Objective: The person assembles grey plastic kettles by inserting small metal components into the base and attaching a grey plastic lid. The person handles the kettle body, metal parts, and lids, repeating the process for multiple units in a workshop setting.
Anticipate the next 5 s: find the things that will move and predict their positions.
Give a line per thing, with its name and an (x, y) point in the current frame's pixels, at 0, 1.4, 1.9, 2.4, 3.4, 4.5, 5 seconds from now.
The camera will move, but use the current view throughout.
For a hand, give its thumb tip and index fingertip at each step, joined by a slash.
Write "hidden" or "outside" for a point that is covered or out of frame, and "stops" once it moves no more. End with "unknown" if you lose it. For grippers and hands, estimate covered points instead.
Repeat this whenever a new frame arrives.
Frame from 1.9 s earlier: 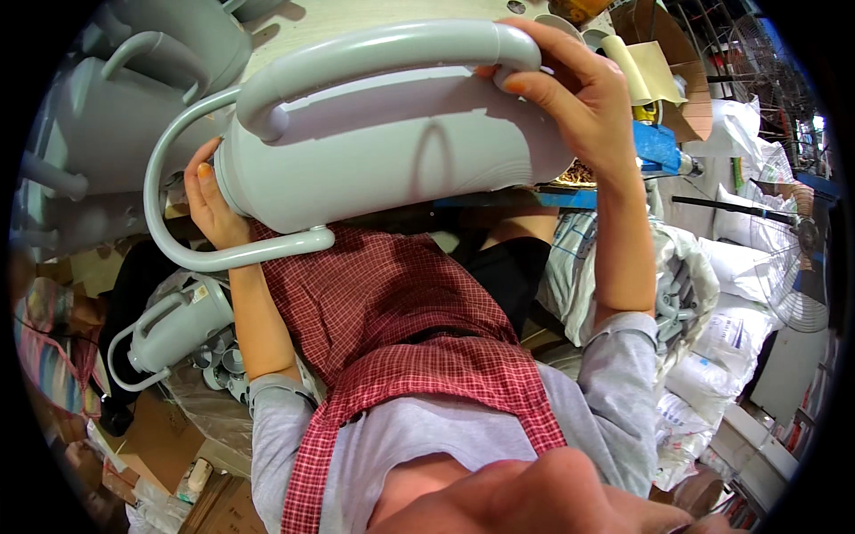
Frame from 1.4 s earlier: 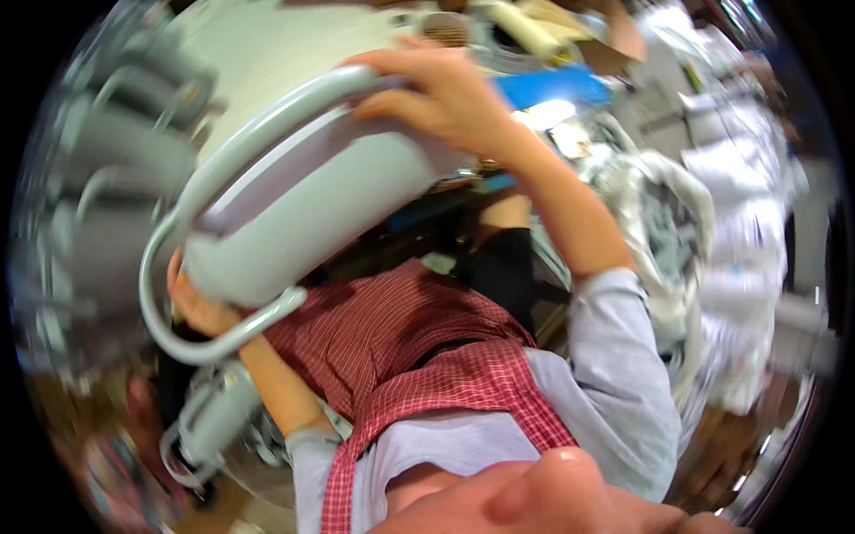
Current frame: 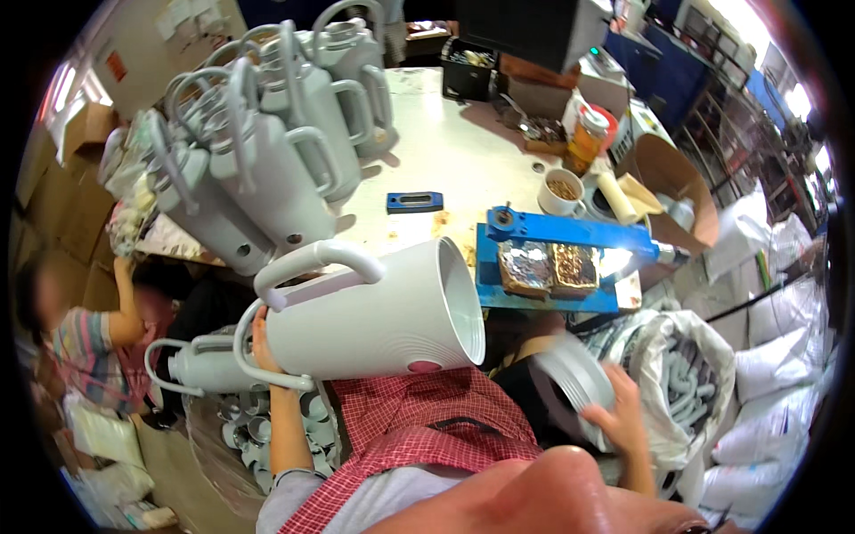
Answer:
grey plastic kettle body: (371, 318) (308, 363) (331, 357) (334, 347) (272, 368) (329, 373) (334, 376)
round grey threaded base lid: (577, 387) (424, 299) (429, 314) (432, 306) (386, 402) (436, 417) (435, 421)
grey plastic side handle: (314, 256) (269, 309) (295, 337) (286, 319) (288, 415) (333, 324) (338, 326)
left hand: (260, 320)/(266, 304) (214, 400)/(216, 388) (220, 394)/(220, 384) (228, 386)/(229, 378) (170, 330)/(177, 313) (238, 307)/(245, 295) (237, 308)/(243, 298)
right hand: (575, 415)/(592, 368) (461, 348)/(436, 301) (451, 274)/(414, 228) (421, 275)/(415, 242) (402, 229)/(404, 218) (388, 385)/(376, 366) (392, 392)/(362, 356)

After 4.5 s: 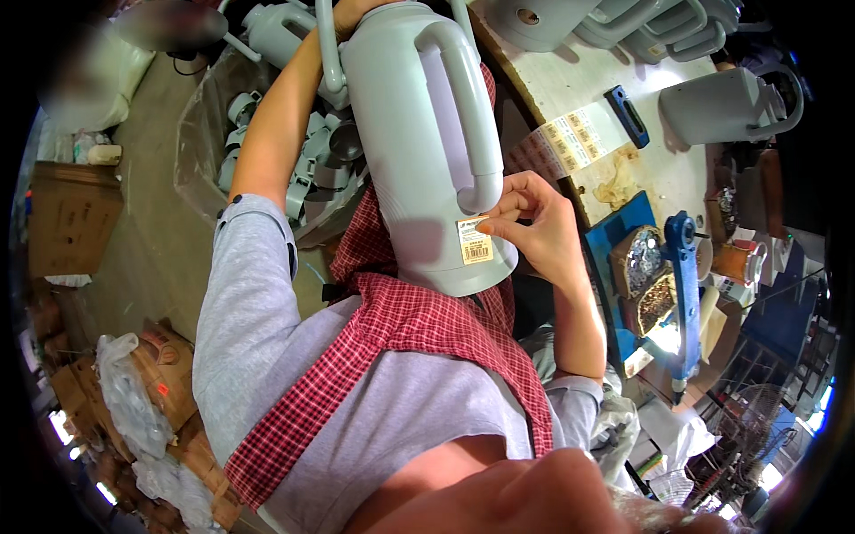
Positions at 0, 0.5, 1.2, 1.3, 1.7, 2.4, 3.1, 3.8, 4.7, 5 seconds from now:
grey plastic kettle body: (421, 140) (423, 148) outside outside outside outside outside hidden hidden hidden
grey plastic kettle body: (715, 109) (715, 109) (715, 109) (715, 109) (720, 106) (761, 131) (497, 196) (499, 196) (470, 185) (458, 181)
round grey threaded base lid: (461, 276) (457, 279) outside outside outside hidden hidden hidden hidden hidden
grey plastic side handle: (470, 107) (474, 113) outside outside outside outside hidden hidden hidden hidden
barcode sticker: (474, 240) (467, 241) outside hidden hidden hidden hidden hidden hidden hidden
right hand: (487, 223)/(495, 194) (481, 232)/(508, 178) (696, 222)/(702, 204) (727, 211)/(737, 195) (773, 136)/(780, 149) unknown

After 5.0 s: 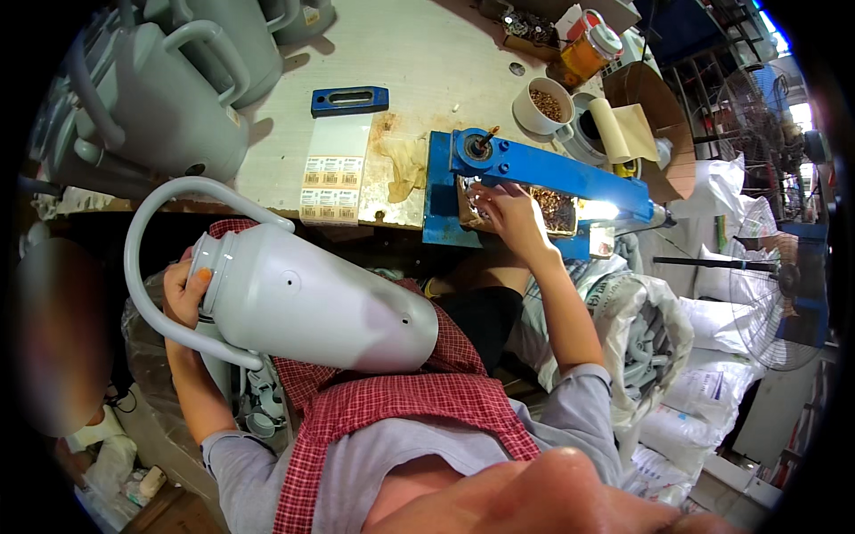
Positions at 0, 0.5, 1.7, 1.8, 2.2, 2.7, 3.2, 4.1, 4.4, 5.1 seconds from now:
grey plastic kettle body: (318, 302) (324, 279) (440, 163) (503, 159) (525, 170) (464, 169) (455, 151) (493, 161) (491, 156) (470, 148)
left hand: (205, 272)/(208, 283) (166, 272)/(188, 276) (250, 165)/(277, 166) (332, 164)/(351, 167) (402, 190)/(401, 172) (335, 180)/(329, 169) (335, 148)/(340, 141) (433, 192)/(426, 155) (442, 193)/(430, 150) (444, 201)/(427, 153)
right hand: (482, 204)/(480, 196) (521, 194)/(521, 185) (576, 229)/(579, 211) (609, 238)/(611, 222) (620, 245)/(625, 228) (593, 242)/(604, 230) (622, 363)/(633, 359) (543, 143)/(536, 98) stops

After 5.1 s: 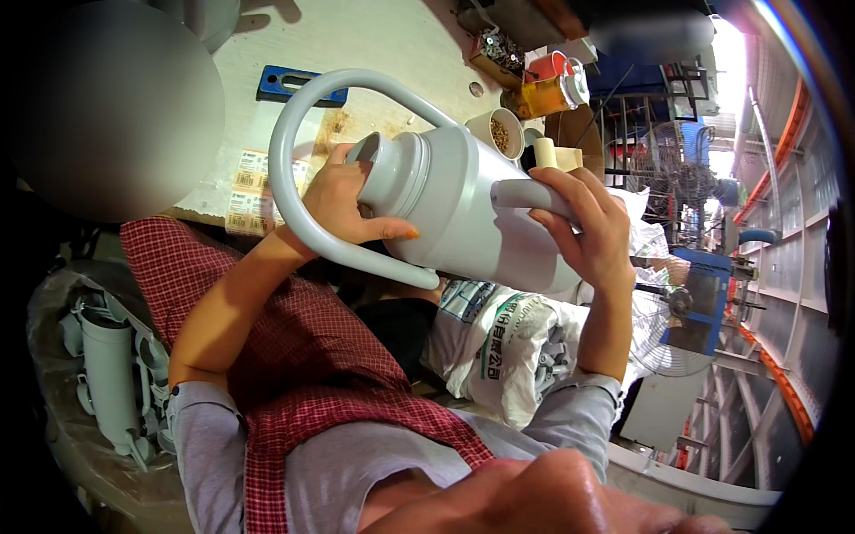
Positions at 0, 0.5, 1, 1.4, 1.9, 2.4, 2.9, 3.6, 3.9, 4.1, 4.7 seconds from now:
grey plastic kettle body: (481, 214) (484, 215) (482, 209) (460, 197) (246, 203) hidden hidden (230, 202) (242, 206) (256, 204) (350, 207)
grey plastic side handle: (541, 195) (542, 193) (536, 191) (555, 169) (155, 36) hidden hidden (144, 54) (165, 72) (193, 67) (322, 93)
small brass rivet: hidden hidden hidden hidden hidden (497, 252) (479, 190) (492, 193) (492, 193) (492, 193) hidden
small metal washer: hidden hidden hidden hidden hidden hidden hidden hidden (463, 244) (509, 198) hidden
left hand: (411, 239)/(394, 179) (415, 243)/(396, 188) (411, 232)/(394, 174) (364, 193)/(341, 157) (71, 321)/(85, 254) unknown
right hand: (533, 214)/(540, 172) (529, 212)/(534, 171) (519, 208)/(527, 173) (543, 196)/(583, 170) (475, 237)/(477, 231) (497, 246)/(500, 240) (472, 185)/(482, 186) (430, 232)/(430, 228) (468, 246)/(472, 241) (508, 211)/(521, 202) (496, 253)/(505, 246)

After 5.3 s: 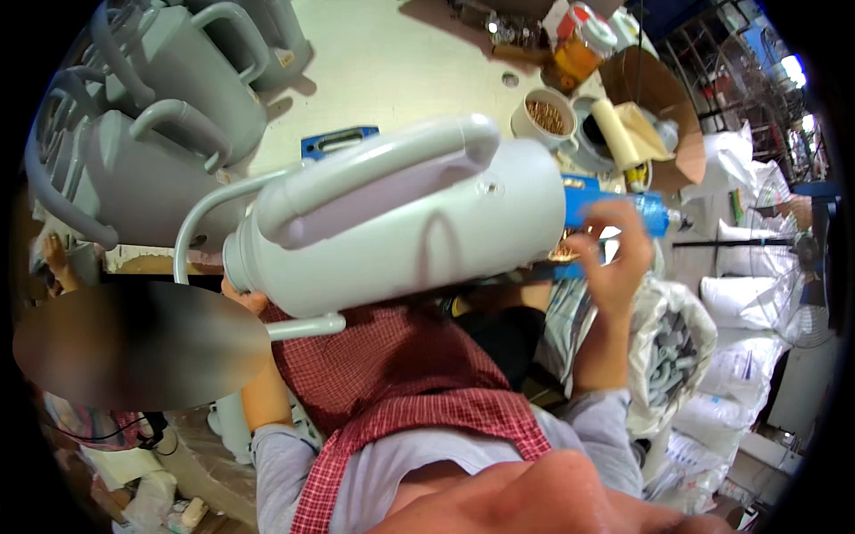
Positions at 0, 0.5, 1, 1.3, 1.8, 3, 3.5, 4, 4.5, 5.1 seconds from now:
grey plastic kettle body: (398, 230) (392, 233) (397, 237) (398, 237) (396, 242) (378, 221) (288, 174) (322, 311) (355, 369) (317, 400)
round grey threaded base lid: hidden hidden hidden hidden hidden hidden hidden (571, 417) (495, 366) (426, 396)
grey plastic side handle: (374, 158) (381, 146) (344, 150) (313, 165) (284, 176) (387, 132) (222, 73) (238, 234) (257, 261) (224, 287)
left hand: (249, 293)/(241, 248) (241, 282)/(239, 228) (239, 280)/(235, 219) (240, 275)/(241, 220) (239, 274)/(243, 217) (208, 239)/(229, 214) (240, 223)/(257, 201) (190, 327)/(207, 302) (219, 375)/(238, 352) (204, 396)/(217, 379)
right hand: (564, 236)/(580, 215) (492, 184)/(486, 131) (500, 178)/(489, 128) (492, 179)/(480, 138) (494, 171)/(483, 125) (474, 182)/(474, 133) (555, 375)/(572, 370) (569, 431)/(588, 409) (481, 427)/(502, 381) (441, 453)/(426, 414)

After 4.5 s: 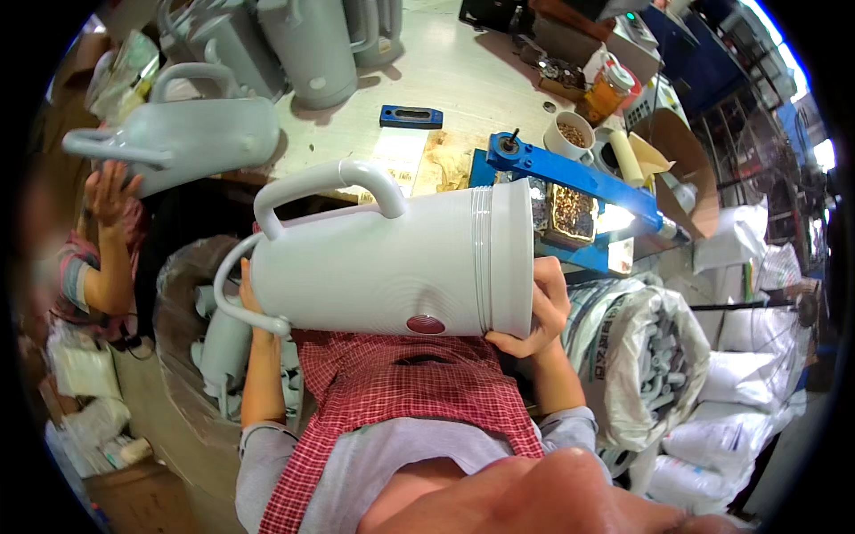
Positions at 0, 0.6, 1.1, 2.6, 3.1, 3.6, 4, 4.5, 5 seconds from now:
grey plastic kettle body: (381, 264) (354, 282) (332, 271) (325, 278) (353, 265) (350, 265) (325, 268) (214, 114) (235, 98)
grey plastic kettle body: hidden hidden hidden (458, 22) (458, 22) (458, 22) (458, 22) (463, 16) (401, 42)
round grey threaded base lid: (508, 259) (488, 259) (471, 230) (419, 351) (431, 355) (429, 355) (414, 342) (262, 160) (261, 151)
grey plastic side handle: (321, 178) (287, 187) (265, 189) hidden (371, 239) (368, 239) (330, 256) (248, 79) (270, 80)
barcode sticker: hidden hidden hidden (384, 165) (401, 338) (394, 336) (388, 325) (269, 129) hidden
left hand: (242, 261)/(268, 250) (215, 280)/(234, 272) (193, 293)/(210, 279) (219, 208)/(236, 208) (263, 177)/(276, 181) (260, 180)/(274, 183) (222, 184)/(238, 184) (157, 63)/(158, 68) (131, 86)/(133, 72)
right hand: (483, 333)/(512, 270) (440, 350)/(441, 288) (461, 275)/(453, 217) (388, 165)/(392, 158) (404, 327)/(395, 300) (397, 327)/(391, 295) (430, 319)/(430, 252) outside outside

